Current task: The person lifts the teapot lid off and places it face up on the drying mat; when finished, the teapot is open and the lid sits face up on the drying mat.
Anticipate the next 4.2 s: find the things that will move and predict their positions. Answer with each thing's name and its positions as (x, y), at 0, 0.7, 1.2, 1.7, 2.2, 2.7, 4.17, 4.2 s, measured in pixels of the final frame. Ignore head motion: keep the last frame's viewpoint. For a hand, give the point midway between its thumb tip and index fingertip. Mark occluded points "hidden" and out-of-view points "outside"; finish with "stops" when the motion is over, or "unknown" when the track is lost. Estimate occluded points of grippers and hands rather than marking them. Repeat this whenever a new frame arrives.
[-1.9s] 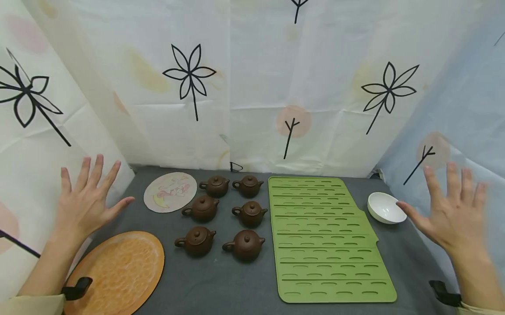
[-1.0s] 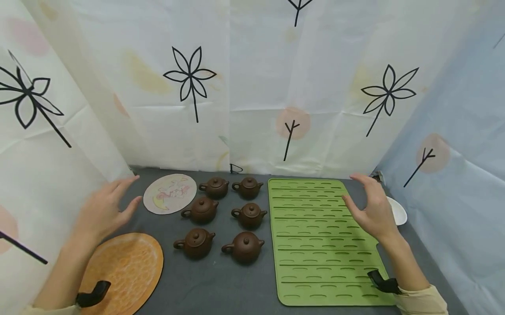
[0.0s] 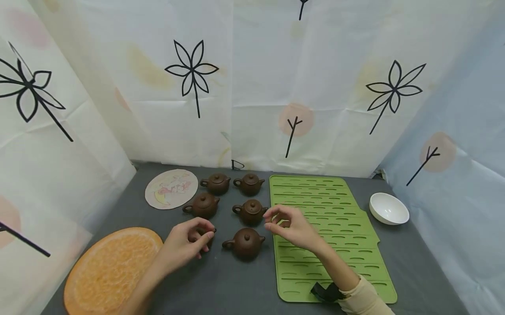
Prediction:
brown clay teapot lid: (247, 238) (246, 238) (246, 238) (255, 234) (293, 224) (324, 219) (358, 225) (358, 225)
left hand: (213, 235) (227, 243) stops
right hand: (264, 224) (245, 240) (245, 239) (258, 234) (297, 222) (326, 212) (360, 227) (360, 227)

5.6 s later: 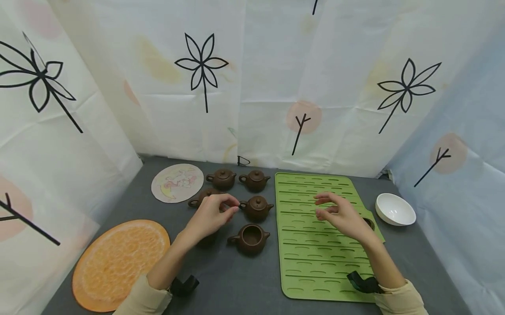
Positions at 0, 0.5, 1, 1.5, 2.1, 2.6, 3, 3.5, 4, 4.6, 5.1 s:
brown clay teapot lid: (258, 203) (258, 203) (257, 202) (258, 201) (287, 199) (324, 196) (345, 196) (357, 202) (354, 207) stops
left hand: (238, 210) (243, 205) (242, 203) (243, 204) (243, 204) (242, 204) (243, 204) (243, 204) (243, 204) (243, 204) (240, 199)
right hand: (314, 205) (271, 201) (255, 202) (259, 200) (288, 200) (326, 192) (346, 191) (352, 201) (350, 205) (349, 207) (351, 203)

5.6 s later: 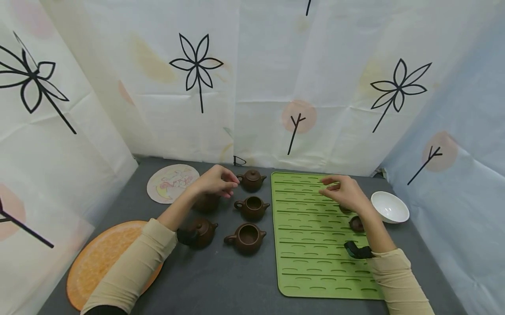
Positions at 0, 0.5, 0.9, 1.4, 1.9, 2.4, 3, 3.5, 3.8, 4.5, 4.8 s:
brown clay teapot lid: (252, 175) (252, 175) (252, 175) (252, 175) (256, 171) (277, 171) (321, 189) (338, 215) (338, 221) stops
left hand: (236, 187) (240, 176) (241, 174) (241, 176) (241, 176) (241, 176) (241, 177) (241, 177) (241, 177) (233, 170) (228, 169)
right hand: (319, 187) (275, 176) (254, 172) (252, 172) (256, 169) (280, 170) (321, 186) (335, 215) (335, 221) (334, 221) (335, 213)

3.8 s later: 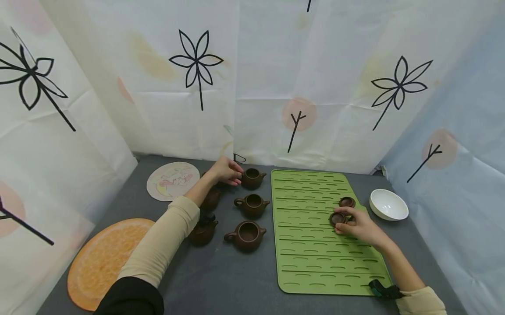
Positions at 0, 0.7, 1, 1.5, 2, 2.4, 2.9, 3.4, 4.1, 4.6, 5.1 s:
brown clay teapot lid: hidden hidden hidden (220, 172) (220, 172) (220, 172) (220, 172) (218, 172) (226, 162) (255, 152) (292, 158)
left hand: (241, 174) (233, 168) (228, 167) (218, 166) (206, 169) stops
right hand: (335, 219) (334, 218) (335, 210) (308, 193) (264, 171) (238, 161) (219, 165) (216, 170) (224, 160) (255, 151) (294, 156)

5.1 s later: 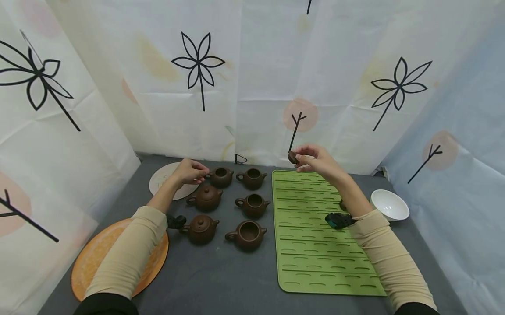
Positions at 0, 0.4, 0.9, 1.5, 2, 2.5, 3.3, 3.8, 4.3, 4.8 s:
brown clay teapot lid: (293, 157) (318, 172) (331, 194) (330, 203) stops
left hand: (206, 172) (206, 172) (206, 172) (205, 172) (203, 170) (195, 176) (190, 196) stops
right hand: (295, 156) (316, 167) (329, 192) (332, 199) (331, 200) (327, 190) (266, 178) (215, 181) (202, 188) (203, 190)

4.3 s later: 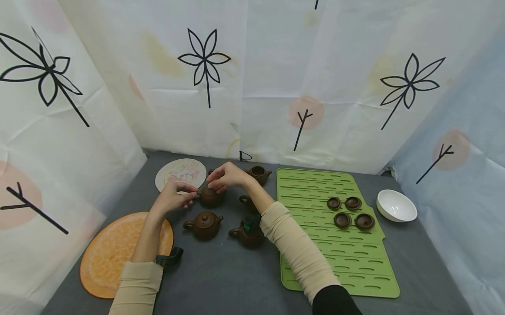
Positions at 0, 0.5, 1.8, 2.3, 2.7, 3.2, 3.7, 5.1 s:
brown clay teapot lid: (211, 188) (212, 187) (260, 175) (299, 176) (317, 185) (323, 208) (322, 216) (321, 216)
left hand: (196, 193) (195, 193) (194, 194) (195, 194) (194, 194) (194, 194) (195, 194) (188, 218)
right hand: (206, 185) (208, 187) (262, 170) (299, 172) (317, 184) (324, 208) (323, 215) (295, 199)

